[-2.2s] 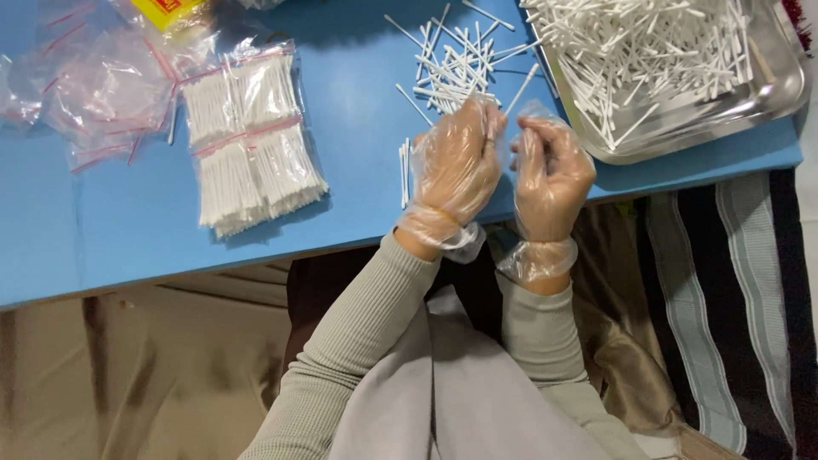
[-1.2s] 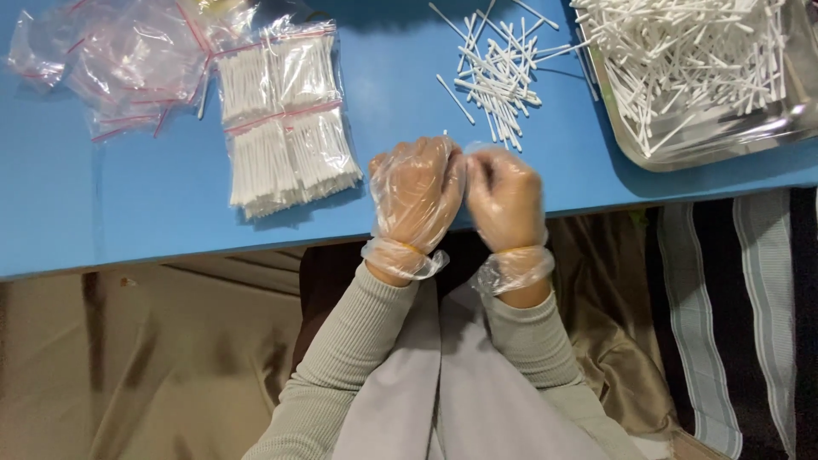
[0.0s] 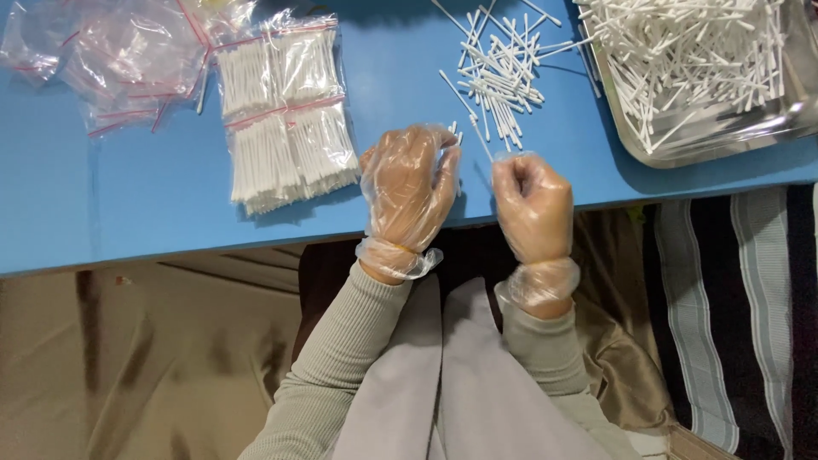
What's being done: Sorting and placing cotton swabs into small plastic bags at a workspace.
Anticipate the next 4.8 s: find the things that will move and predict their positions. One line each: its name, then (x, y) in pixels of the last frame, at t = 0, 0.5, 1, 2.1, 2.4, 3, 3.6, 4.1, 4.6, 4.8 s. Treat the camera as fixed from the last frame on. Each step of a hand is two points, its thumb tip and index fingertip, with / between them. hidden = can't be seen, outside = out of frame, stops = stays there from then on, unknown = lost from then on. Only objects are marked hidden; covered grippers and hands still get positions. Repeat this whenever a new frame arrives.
white cotton swab: hidden hidden hidden hidden hidden hidden (490, 128) (476, 146) (456, 166) hidden
left hand: (457, 149)/(455, 143) (466, 140)/(463, 130) (453, 161)/(449, 149) (457, 164)/(452, 153) (506, 139)/(494, 121) (485, 131)/(477, 132) (474, 155)/(467, 162) (465, 199)/(461, 187) (465, 200)/(438, 164) (479, 186)/(462, 146)
right hand: (500, 160)/(500, 185) (503, 144)/(496, 150) (474, 125)/(483, 113) (525, 110)/(505, 100) (515, 123)/(508, 89) (514, 112)/(507, 100) (538, 112)/(521, 102) (476, 164)/(473, 159) (466, 164)/(461, 164) (533, 132)/(522, 133)

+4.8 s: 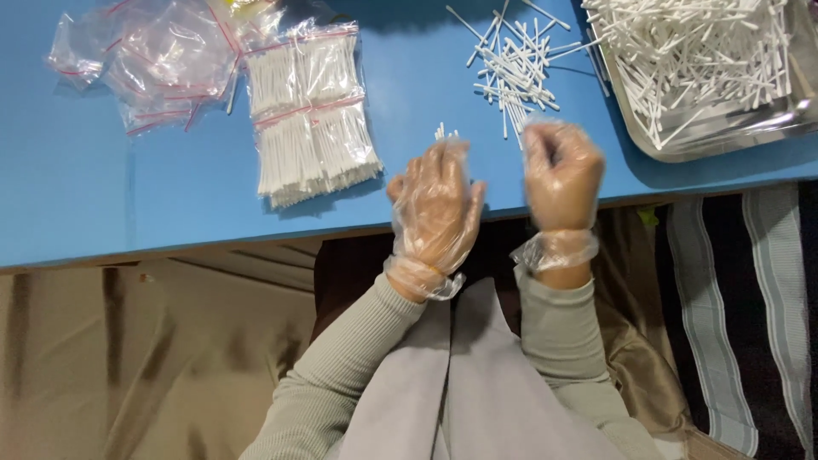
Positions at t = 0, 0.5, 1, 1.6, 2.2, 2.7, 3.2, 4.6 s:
white cotton swab: hidden hidden hidden (483, 107) (483, 107) (490, 120) (498, 134) hidden
left hand: (482, 183)/(466, 145) (512, 108)/(519, 92) (508, 106)/(517, 103) (506, 138)/(505, 132) (479, 128)/(481, 127) (479, 109)/(484, 100) (500, 148)/(493, 158) (485, 121)/(492, 60)
right hand: (534, 132)/(524, 133) (529, 109)/(533, 108) (560, 102)/(542, 107) (526, 114)/(525, 119) (509, 117)/(502, 113) (515, 112)/(512, 115) (498, 118)/(502, 132) (524, 132)/(524, 121)

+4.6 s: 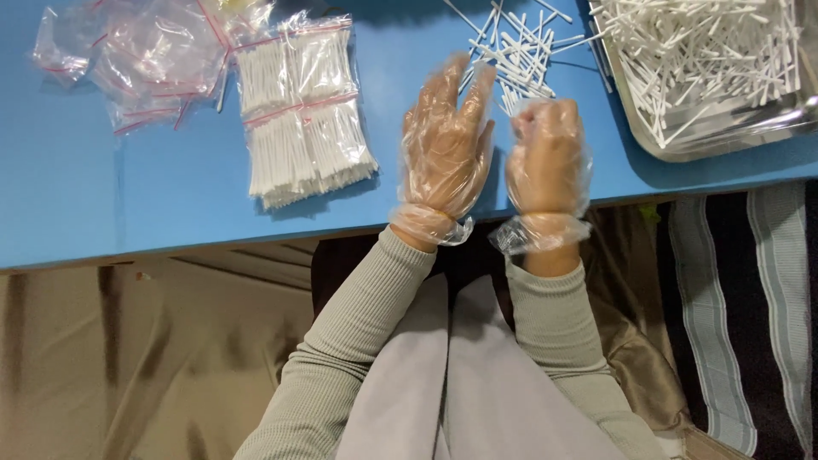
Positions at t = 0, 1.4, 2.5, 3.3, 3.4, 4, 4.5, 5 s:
left hand: (484, 125)/(489, 62) (479, 197)/(442, 151) (516, 157)/(522, 131) (481, 169)/(472, 114) (486, 178)/(488, 147) (472, 160)/(465, 138) (448, 124)/(436, 106) (453, 122)/(444, 122)
right hand: (525, 134)/(524, 123) (482, 150)/(480, 139) (531, 127)/(536, 138) (497, 190)/(505, 180) (493, 200)/(502, 190) (481, 154)/(480, 160) (472, 115)/(465, 101) (462, 125)/(457, 117)

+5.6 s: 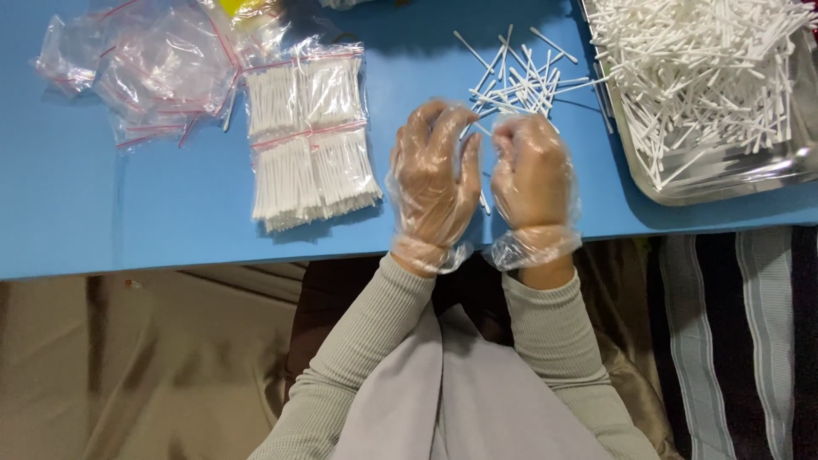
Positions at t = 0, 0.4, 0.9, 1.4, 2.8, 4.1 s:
white cotton swab: (482, 129) (485, 176) (471, 176) (471, 179) hidden hidden
left hand: (475, 131)/(476, 115) (482, 211)/(445, 167) (470, 220)/(430, 178) (474, 221)/(443, 182) (508, 164)/(499, 136) (513, 151)/(518, 133)
right hand: (503, 140)/(499, 137) (500, 194)/(499, 194) (472, 196)/(481, 199) (474, 193)/(479, 198) (537, 156)/(538, 152) (551, 140)/(547, 139)

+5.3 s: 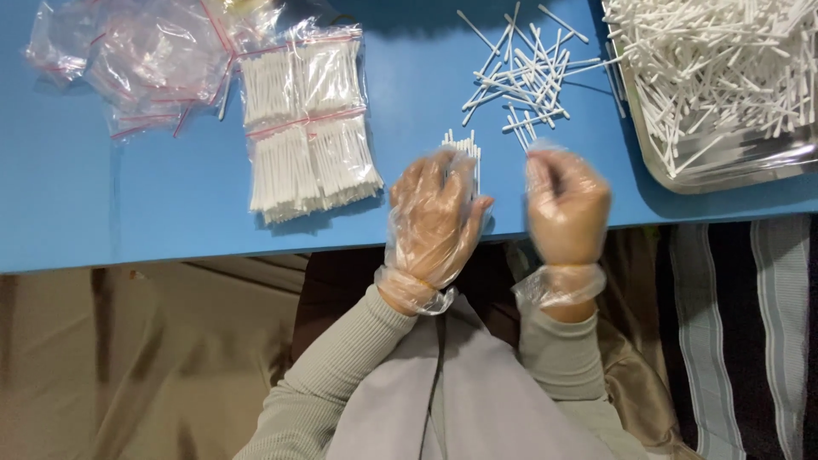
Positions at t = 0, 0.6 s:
left hand: (495, 201)/(474, 159) (520, 137)/(519, 122)
right hand: (533, 163)/(526, 157) (556, 119)/(563, 110)

